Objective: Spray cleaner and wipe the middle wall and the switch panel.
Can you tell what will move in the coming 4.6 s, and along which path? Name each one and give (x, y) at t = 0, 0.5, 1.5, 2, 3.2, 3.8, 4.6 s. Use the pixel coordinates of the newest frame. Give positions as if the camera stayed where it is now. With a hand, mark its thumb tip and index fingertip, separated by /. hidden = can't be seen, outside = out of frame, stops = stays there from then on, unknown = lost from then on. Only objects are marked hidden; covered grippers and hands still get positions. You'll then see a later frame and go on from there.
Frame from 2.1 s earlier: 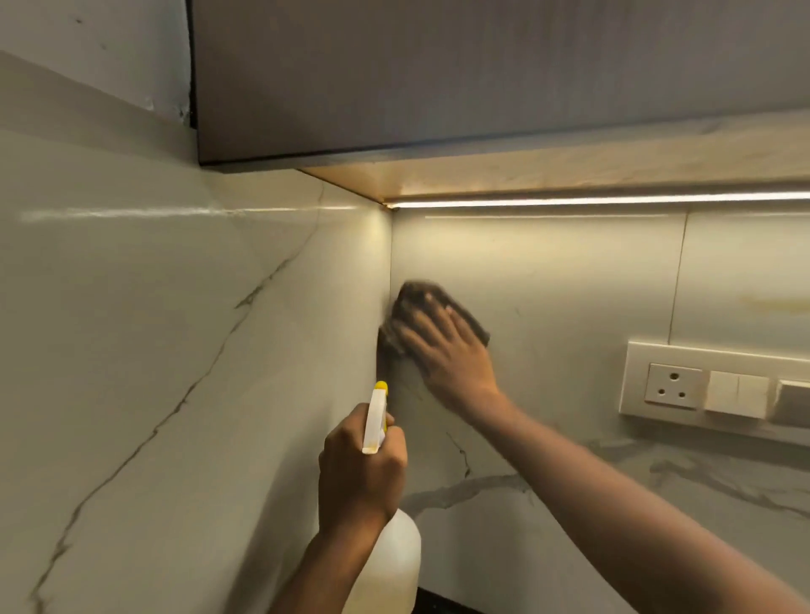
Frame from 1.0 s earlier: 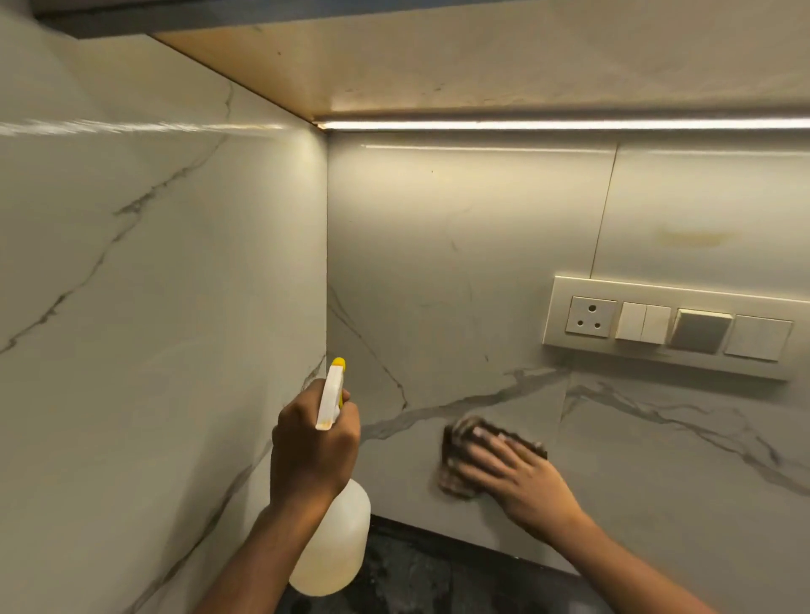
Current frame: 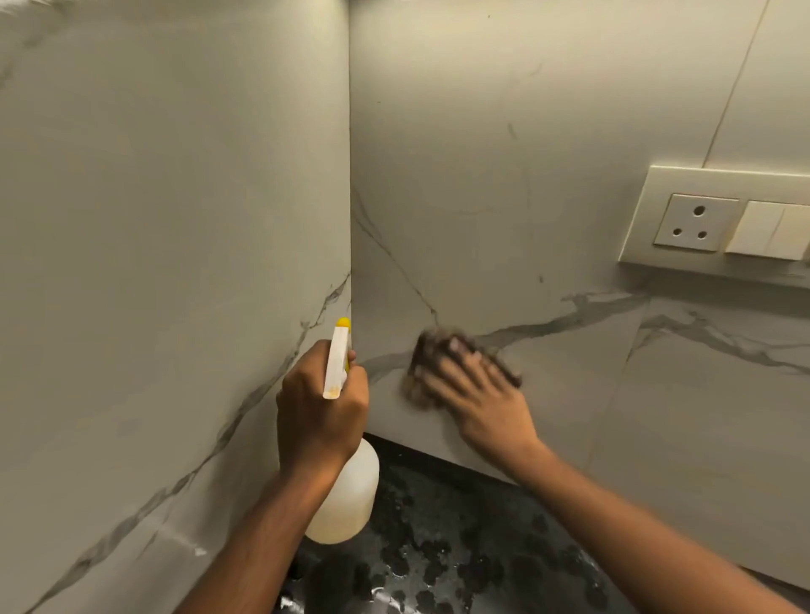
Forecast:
translucent spray bottle with yellow nozzle: (353, 472) (345, 488) (374, 441) (387, 354) (328, 442) (338, 435) (395, 456)
dark checked cloth: (451, 366) (401, 316) (424, 209) (734, 26) (380, 378) (461, 148) (556, 337)
left hand: (348, 363)/(352, 372) (337, 382)/(342, 391) (368, 325)/(373, 327) (386, 222)/(389, 237) (327, 323)/(327, 338) (338, 305)/(340, 321) (391, 330)/(398, 340)
right hand: (466, 398)/(429, 366) (412, 352)/(380, 318) (434, 242)/(395, 202) (673, 46)/outside (384, 408)/(353, 378) (464, 187)/(439, 148) (563, 366)/(532, 329)

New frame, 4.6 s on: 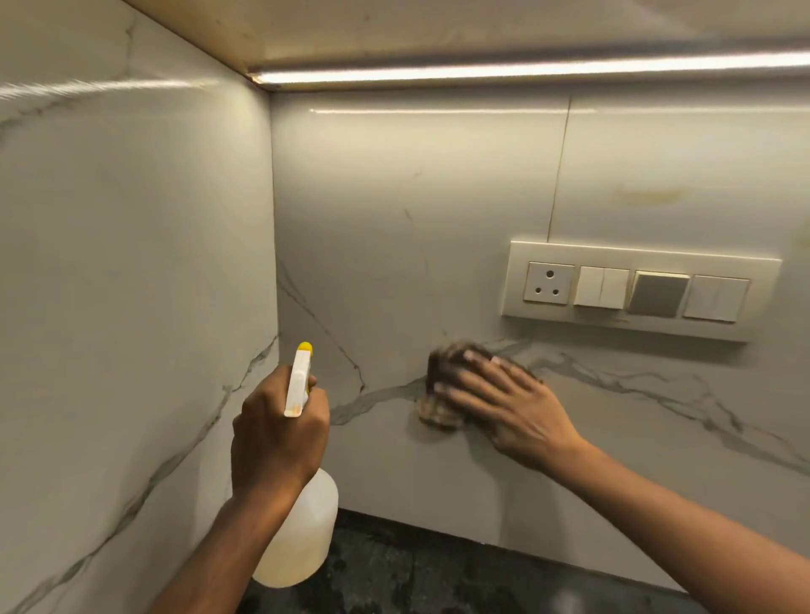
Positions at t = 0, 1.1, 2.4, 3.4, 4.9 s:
translucent spray bottle with yellow nozzle: (310, 510) (292, 501) (294, 530) (376, 586) (766, 429)
dark checked cloth: (466, 382) (553, 155) (427, 465) (501, 506) outside
left hand: (308, 387)/(313, 396) (291, 381)/(299, 387) (292, 410)/(296, 422) (361, 449)/(372, 456) (750, 244)/(754, 264)
right hand: (474, 409)/(444, 377) (509, 189)/(543, 126) (451, 483)/(419, 462) (530, 536)/(521, 533) outside

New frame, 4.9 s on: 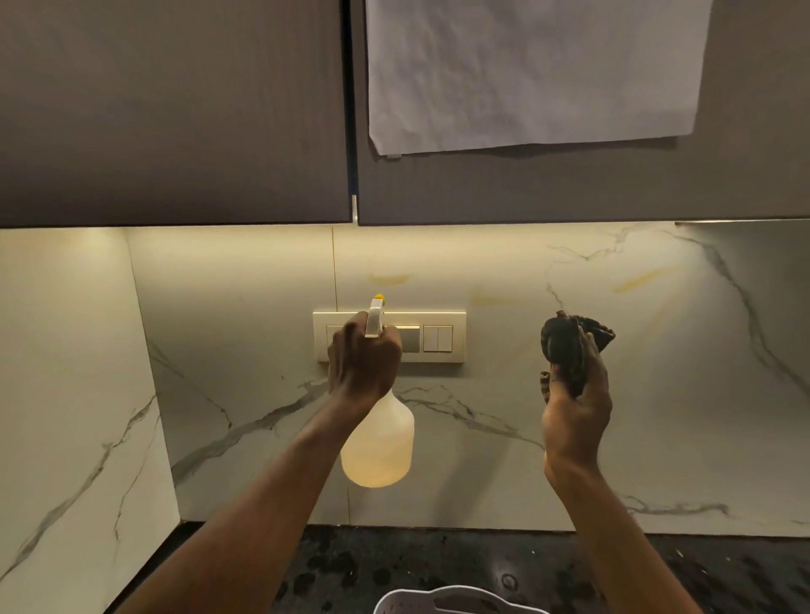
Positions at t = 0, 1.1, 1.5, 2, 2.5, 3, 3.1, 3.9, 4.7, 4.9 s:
translucent spray bottle with yellow nozzle: (382, 427) (500, 499) (431, 553) (344, 575) (315, 462) (273, 464) (272, 464) (295, 464) (376, 481) (398, 486)
dark checked cloth: (571, 348) (680, 407) (650, 426) (584, 427) (480, 253) (354, 276) (409, 256) (494, 250) (498, 369) (523, 364)
left hand: (380, 330)/(383, 340) (523, 409)/(512, 420) (467, 462)/(457, 473) (377, 469)/(368, 487) (319, 368)/(320, 379) (277, 378)/(280, 389) (273, 377)/(278, 386) (296, 382)/(300, 389) (371, 403)/(376, 403) (390, 406)/(395, 408)
right hand: (554, 368)/(581, 332) (664, 423)/(690, 391) (636, 443)/(658, 414) (572, 443)/(591, 413) (477, 282)/(478, 246) (358, 303)/(331, 274) (402, 278)/(398, 241) (486, 265)/(489, 234) (509, 389)/(475, 373) (553, 372)/(507, 363)

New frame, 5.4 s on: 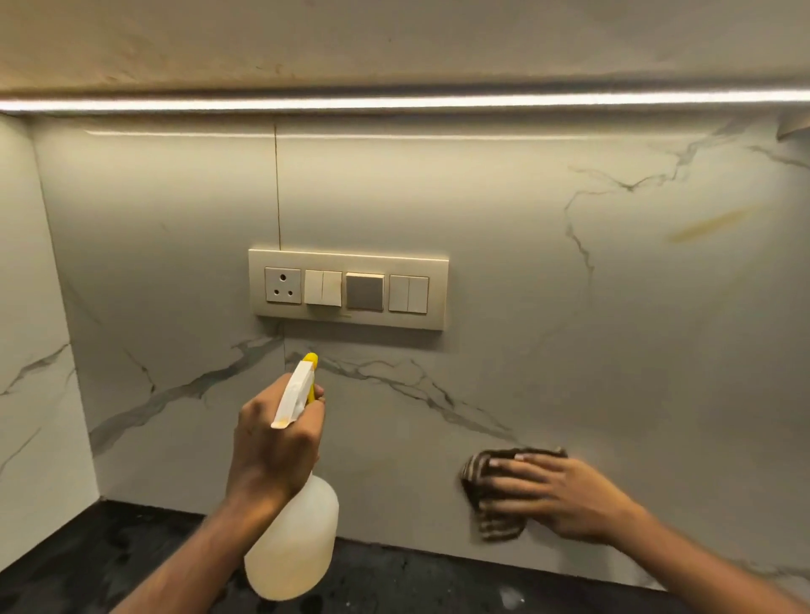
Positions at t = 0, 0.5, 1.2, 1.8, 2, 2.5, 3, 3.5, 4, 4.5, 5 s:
translucent spray bottle with yellow nozzle: (301, 515) (213, 561) (100, 545) (166, 560) (172, 566) (170, 569) (169, 579) (268, 554) (369, 568) (321, 513) (290, 494)
dark checked cloth: (504, 489) (447, 447) (303, 373) (391, 514) (335, 417) (316, 431) (332, 427) (483, 459) (551, 544) (559, 186) (358, 184)
left hand: (309, 400)/(321, 405) (233, 438)/(246, 443) (136, 433)/(155, 434) (195, 446)/(210, 452) (197, 451)/(213, 454) (193, 453)/(207, 457) (197, 458)/(208, 465) (286, 436)/(295, 440) (381, 443)/(389, 449) (330, 381)/(340, 392) (298, 369)/(310, 374)
right hand: (534, 497)/(479, 486) (463, 467)/(422, 443) (291, 408)/(271, 369) (409, 515)/(373, 503) (357, 430)/(317, 413) (344, 451)/(303, 429) (357, 449)/(318, 425) (521, 464)/(466, 453) (590, 551)/(529, 536) (526, 214)/(545, 162) (374, 230)/(344, 181)

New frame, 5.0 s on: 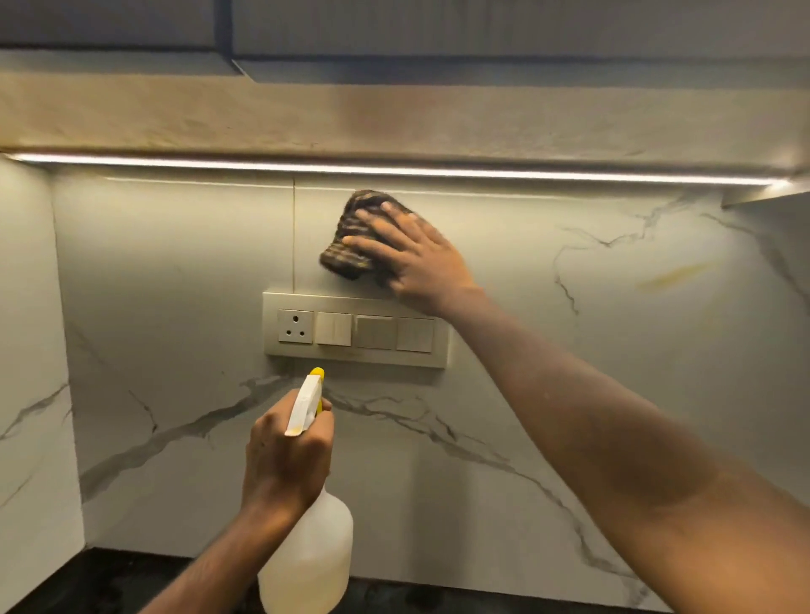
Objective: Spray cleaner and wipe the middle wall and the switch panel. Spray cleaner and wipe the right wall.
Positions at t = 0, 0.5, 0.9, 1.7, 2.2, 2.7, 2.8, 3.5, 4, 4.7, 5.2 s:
translucent spray bottle with yellow nozzle: (315, 532) (441, 543) (449, 564) outside (571, 584) (764, 510) (798, 505) outside outside outside outside
dark checked cloth: (368, 234) (532, 335) (552, 336) (511, 507) (683, 418) outside outside outside outside outside outside
left hand: (318, 409)/(330, 414) (444, 404)/(435, 415) (440, 423)/(439, 431) (424, 494)/(417, 502) (550, 432)/(548, 445) (727, 369)/(723, 379) (755, 363)/(747, 375) outside outside outside outside
right hand: (382, 275)/(356, 232) (545, 360)/(510, 340) (545, 375)/(533, 338) (538, 521)/(498, 511) (711, 457)/(676, 410) outside outside outside outside outside outside

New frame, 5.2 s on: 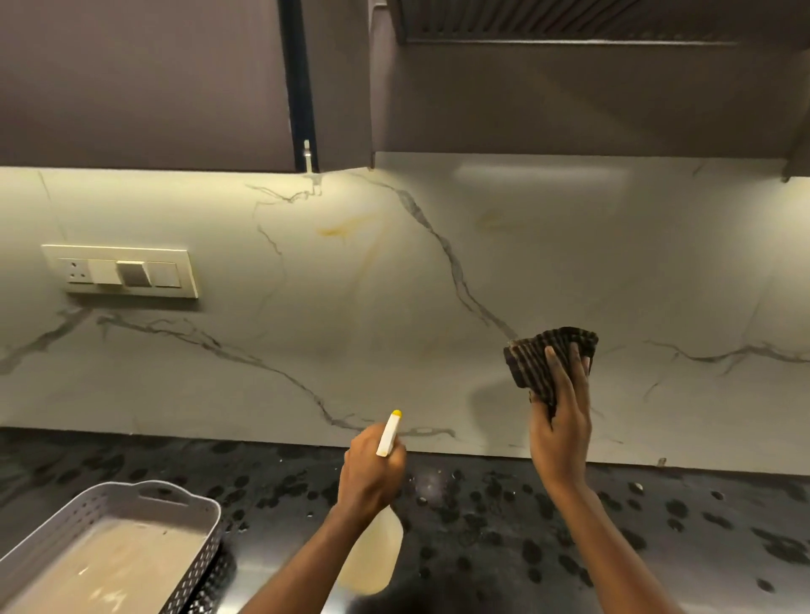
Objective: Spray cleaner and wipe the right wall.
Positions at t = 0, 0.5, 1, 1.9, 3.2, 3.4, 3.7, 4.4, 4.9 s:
translucent spray bottle with yellow nozzle: (378, 534) (308, 560) (246, 461) (265, 382) (287, 374) (274, 386) (254, 414) (245, 439) (278, 446)
dark checked cloth: (551, 361) (482, 386) (409, 326) (486, 204) (404, 208) (462, 196) (330, 327) (336, 391) (373, 415)
left hand: (394, 440)/(393, 455) (317, 462)/(314, 478) (263, 376)/(263, 386) (268, 311)/(269, 319) (286, 298)/(292, 308) (274, 311)/(279, 318) (253, 336)/(260, 344) (235, 359)/(244, 356) (273, 375)/(284, 371)
right hand: (534, 391)/(553, 351) (470, 418)/(487, 374) (396, 351)/(413, 312) (459, 211)/(496, 198) (400, 230)/(394, 199) (441, 213)/(462, 184) (343, 337)/(313, 326) (361, 398)/(332, 385) (392, 424)/(357, 406)

